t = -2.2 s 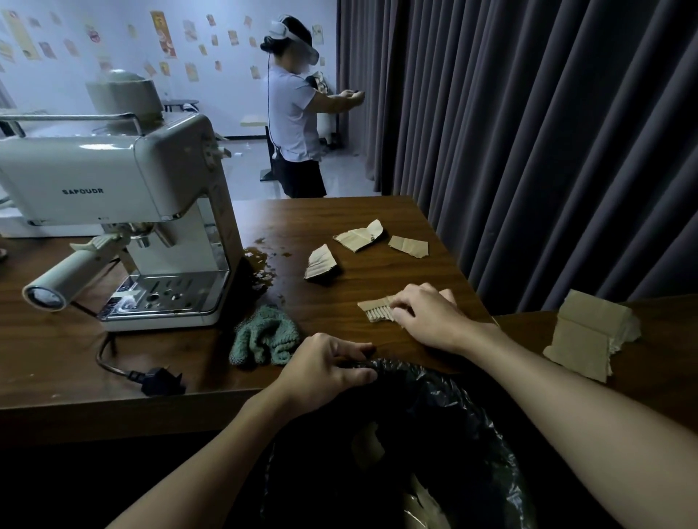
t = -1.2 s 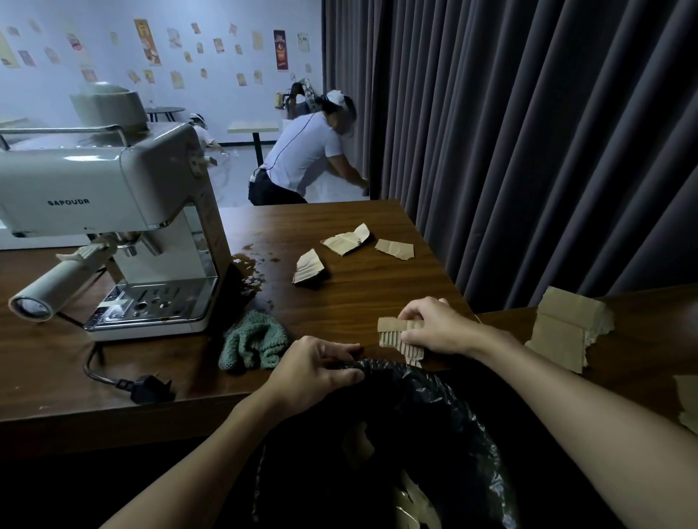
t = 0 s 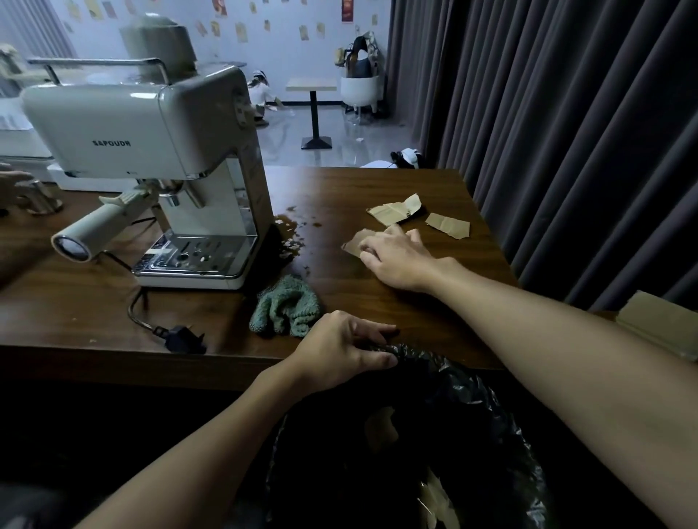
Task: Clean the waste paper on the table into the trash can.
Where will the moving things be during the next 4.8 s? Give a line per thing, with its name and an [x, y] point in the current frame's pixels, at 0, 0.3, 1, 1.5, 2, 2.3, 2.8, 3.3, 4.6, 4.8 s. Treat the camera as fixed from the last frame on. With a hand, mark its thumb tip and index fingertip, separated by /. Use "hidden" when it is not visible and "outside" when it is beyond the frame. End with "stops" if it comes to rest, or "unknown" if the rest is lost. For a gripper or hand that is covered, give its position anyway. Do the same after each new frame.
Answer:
trash can with black liner: [406, 449] [406, 450] [408, 457] [408, 468] [407, 473] [402, 457] [396, 441] [400, 447] [402, 486] [402, 476]
creased cardboard scrap: [359, 243] [358, 247] [387, 277] [431, 288] [427, 513] stops
bent cardboard scrap: [395, 210] [395, 210] [395, 210] [395, 210] [395, 210] [395, 210] [392, 225] [420, 273] [416, 445] [416, 445]
right hand: [363, 248]/[360, 246] [379, 258]/[378, 250] [394, 280]/[398, 279] [434, 292]/[431, 279] [422, 289]/[412, 277] [398, 256]/[400, 228] [381, 233]/[379, 234] [414, 255]/[409, 255] [466, 308]/[454, 289] [461, 283]/[463, 258]

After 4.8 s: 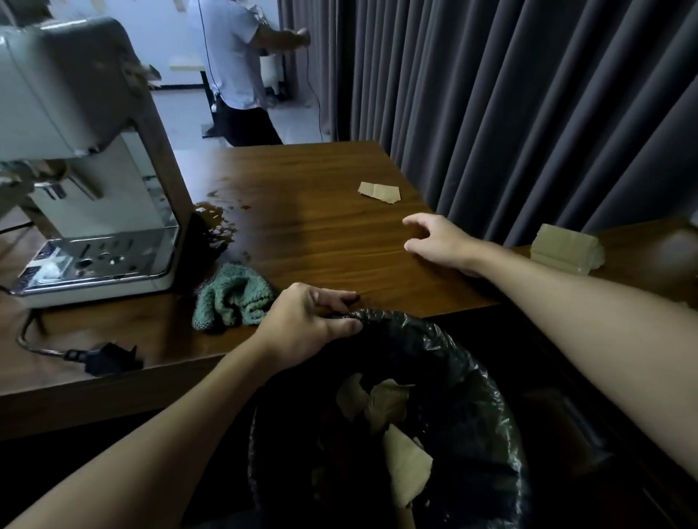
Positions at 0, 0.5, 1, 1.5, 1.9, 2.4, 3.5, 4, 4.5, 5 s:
trash can with black liner: [387, 431] [383, 418] [384, 424] [385, 440] [384, 468] [477, 455] [471, 443] [463, 445] outside outside
small flat cardboard scrap: [380, 192] [378, 191] [395, 258] [413, 278] [454, 311] [445, 459] [445, 459] [445, 459] hidden hidden
large folded cardboard piece: [566, 249] [566, 249] [566, 249] [566, 249] [566, 249] [566, 249] [575, 286] [617, 295] outside outside
left hand: [360, 327]/[354, 322] [356, 328]/[349, 327] [356, 327]/[349, 323] [360, 326]/[358, 320] [383, 341]/[365, 342] [465, 310]/[455, 313] [471, 314]/[462, 312] [476, 317]/[471, 317] [572, 378]/[560, 378] [594, 406]/[585, 403]
right hand: [404, 242]/[401, 219] [377, 214]/[381, 197] [375, 231]/[373, 227] [403, 263]/[408, 250] [445, 290]/[448, 275] [589, 328]/[584, 302] [548, 322]/[590, 316] [653, 334]/[664, 303] outside outside

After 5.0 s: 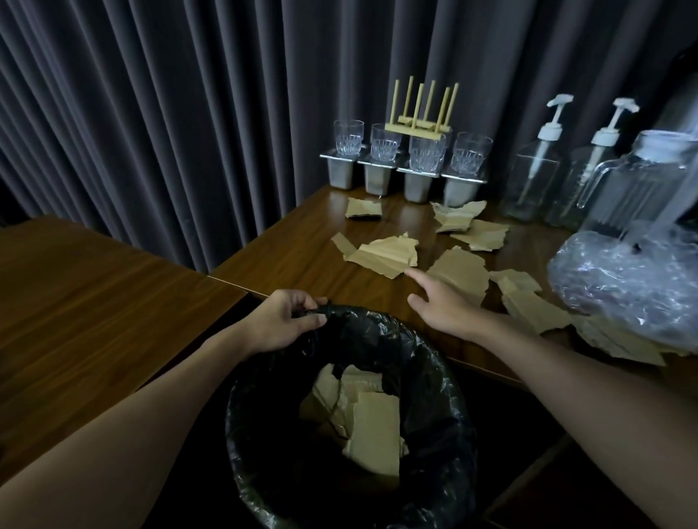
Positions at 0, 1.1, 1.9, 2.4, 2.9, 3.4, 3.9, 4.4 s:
trash can with black liner: [351, 423] [354, 429] [347, 428] [359, 436] [423, 459] stops
torn cardboard piece with narrow tab: [382, 254] [375, 285] [399, 274] [440, 504] stops
ragged cardboard piece: [534, 309] [534, 309] hidden hidden [507, 314] [515, 318] [444, 380] [400, 475]
left hand: [320, 320]/[316, 322] [320, 327]/[316, 328] [323, 325]/[320, 326] [341, 320]/[335, 330] [387, 338]/[377, 344] stops
right hand: [408, 293]/[404, 264] [388, 293]/[403, 291] [426, 267]/[421, 254] [491, 309]/[483, 297] [506, 329]/[502, 309] [527, 319]/[526, 291] [476, 330]/[467, 315] [460, 308]/[460, 292]

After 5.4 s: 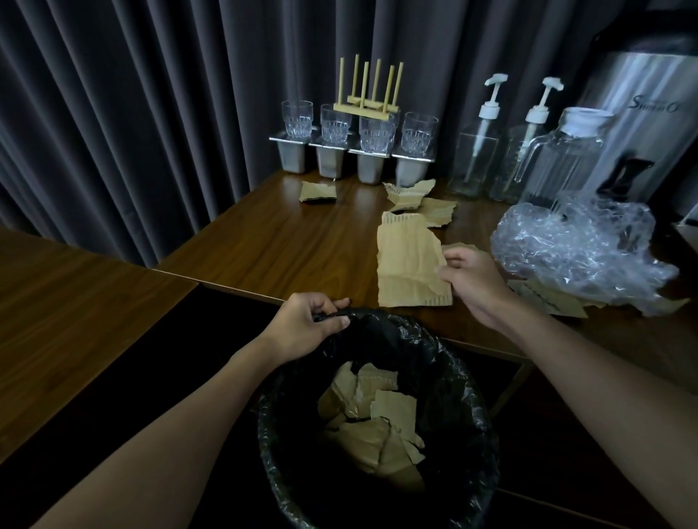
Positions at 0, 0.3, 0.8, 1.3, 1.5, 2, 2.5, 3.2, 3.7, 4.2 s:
trash can with black liner: [377, 425] [372, 430] [371, 431] [371, 432] [372, 433] [370, 429] [371, 421] [353, 417] stops
large flat cardboard piece: [412, 262] [396, 320] [373, 456] stops
small ribbed cardboard scrap: [464, 253] [464, 253] [464, 253] [464, 253] [464, 253] [464, 253] [459, 249] [404, 269] [402, 276] [388, 286]
long torn cardboard piece: [549, 299] [549, 299] [564, 303] [487, 296] [483, 294] [487, 294] [479, 272] stops
left hand: [345, 320]/[336, 324] [339, 320]/[330, 326] [344, 317]/[335, 321] [344, 318]/[334, 322] [344, 319]/[335, 323] [344, 318]/[338, 322] [343, 320]/[336, 322] [331, 316]/[321, 322] [326, 317]/[315, 325] [323, 318]/[311, 325]
right hand: [438, 272]/[436, 257] [430, 300]/[418, 291] [501, 310]/[505, 287] [460, 314]/[457, 288] [461, 301]/[464, 293] [478, 305]/[478, 302] [430, 269]/[442, 247] [407, 270]/[408, 266] [399, 292]/[410, 254] [399, 282]/[390, 261]

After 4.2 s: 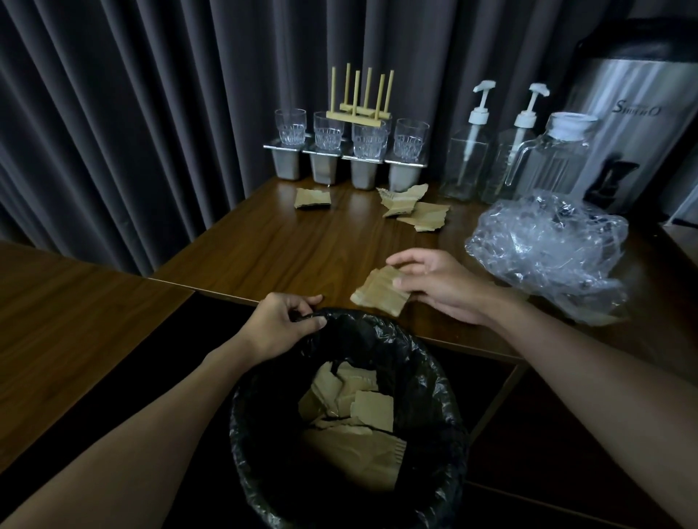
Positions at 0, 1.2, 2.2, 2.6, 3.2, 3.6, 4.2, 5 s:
trash can with black liner: [349, 425] [341, 410] [345, 423] [348, 424] [348, 427] [348, 426] [337, 402] [341, 409]
small ribbed cardboard scrap: [382, 290] [345, 435] [345, 435] [345, 435] [345, 435] hidden hidden hidden
squarish creased cardboard piece: [425, 216] [421, 219] [368, 266] [369, 272] [367, 328] [350, 436] stops
crumpled peeled cardboard piece: [401, 200] [401, 200] [401, 200] [401, 200] [401, 200] [401, 200] [395, 204] [361, 227]
right hand: [393, 286]/[384, 265] [399, 235]/[415, 218] [380, 273]/[379, 273] [377, 279]/[385, 265] [377, 302]/[365, 279] [382, 272]/[382, 254] [373, 232]/[384, 208] [365, 244]/[366, 248]

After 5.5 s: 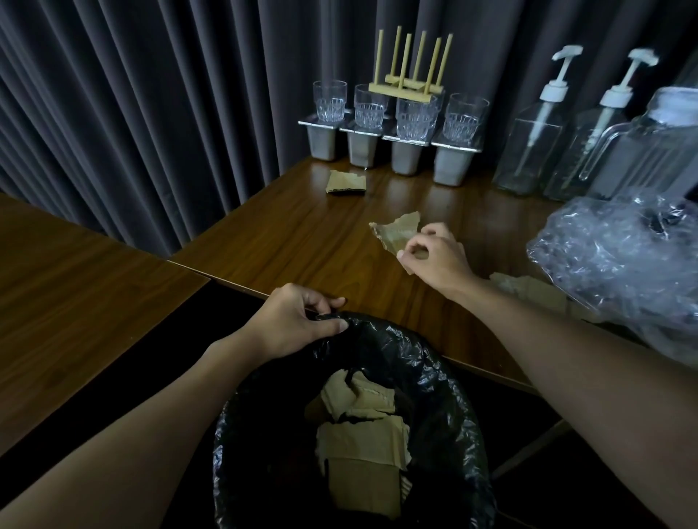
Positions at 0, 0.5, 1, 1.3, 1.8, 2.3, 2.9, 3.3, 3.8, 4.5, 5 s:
trash can with black liner: [353, 432] [354, 433] [351, 435] [351, 445] [352, 448] [338, 422] [331, 403] [337, 415] [358, 453] [424, 483] [454, 493]
crumpled peeled cardboard piece: [398, 237] [404, 246] [415, 268] [416, 328] [370, 433] [370, 433] [370, 433] [370, 433] [370, 433] hidden hidden
small folded cardboard scrap: [346, 182] [346, 182] [346, 182] [346, 182] [346, 182] [346, 182] [344, 183] [361, 211] [385, 261] [435, 408] [435, 408]
left hand: [341, 325]/[324, 331] [341, 325]/[324, 330] [339, 325]/[322, 329] [341, 326]/[322, 331] [341, 327]/[326, 333] [339, 323]/[326, 328] [338, 323]/[328, 327] [338, 324]/[328, 330] [339, 329]/[324, 334] [387, 334]/[364, 342] [441, 359]/[445, 342]
right hand: [398, 254]/[407, 259] [402, 269]/[416, 220] [423, 254]/[422, 238] [415, 312]/[407, 293] [388, 292]/[382, 286] [356, 232]/[359, 221] [348, 213]/[356, 197] [365, 249]/[374, 223] [407, 348]/[402, 287] [501, 371]/[491, 328] [598, 341]/[596, 313]

